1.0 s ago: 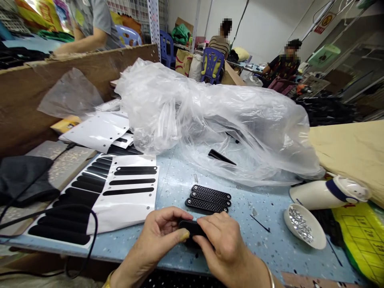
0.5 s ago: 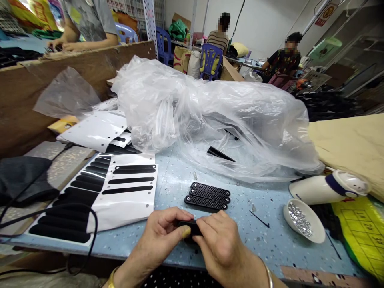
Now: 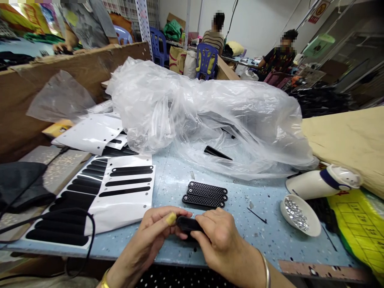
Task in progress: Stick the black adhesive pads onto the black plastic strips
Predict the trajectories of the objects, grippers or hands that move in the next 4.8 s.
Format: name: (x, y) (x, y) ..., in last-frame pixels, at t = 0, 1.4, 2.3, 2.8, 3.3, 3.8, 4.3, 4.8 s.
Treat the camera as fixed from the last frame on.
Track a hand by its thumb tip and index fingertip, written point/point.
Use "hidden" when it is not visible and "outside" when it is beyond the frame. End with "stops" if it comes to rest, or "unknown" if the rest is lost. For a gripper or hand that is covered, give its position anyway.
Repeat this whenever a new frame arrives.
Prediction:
black plastic strip: (192, 225) (191, 227) (196, 216) (203, 220) (211, 219) (218, 214) (221, 215) (222, 214)
left hand: (179, 213)/(189, 213) (190, 230)/(192, 221) (186, 212)/(192, 213) (194, 214)/(193, 208) (204, 218)/(211, 217) (212, 215)/(221, 214) (216, 215)/(226, 213) (214, 216)/(225, 210)
right hand: (197, 230)/(193, 233) (196, 233)/(194, 240) (194, 225)/(200, 221) (238, 215)/(234, 223) (230, 229)/(224, 219) (228, 222)/(223, 208) stops

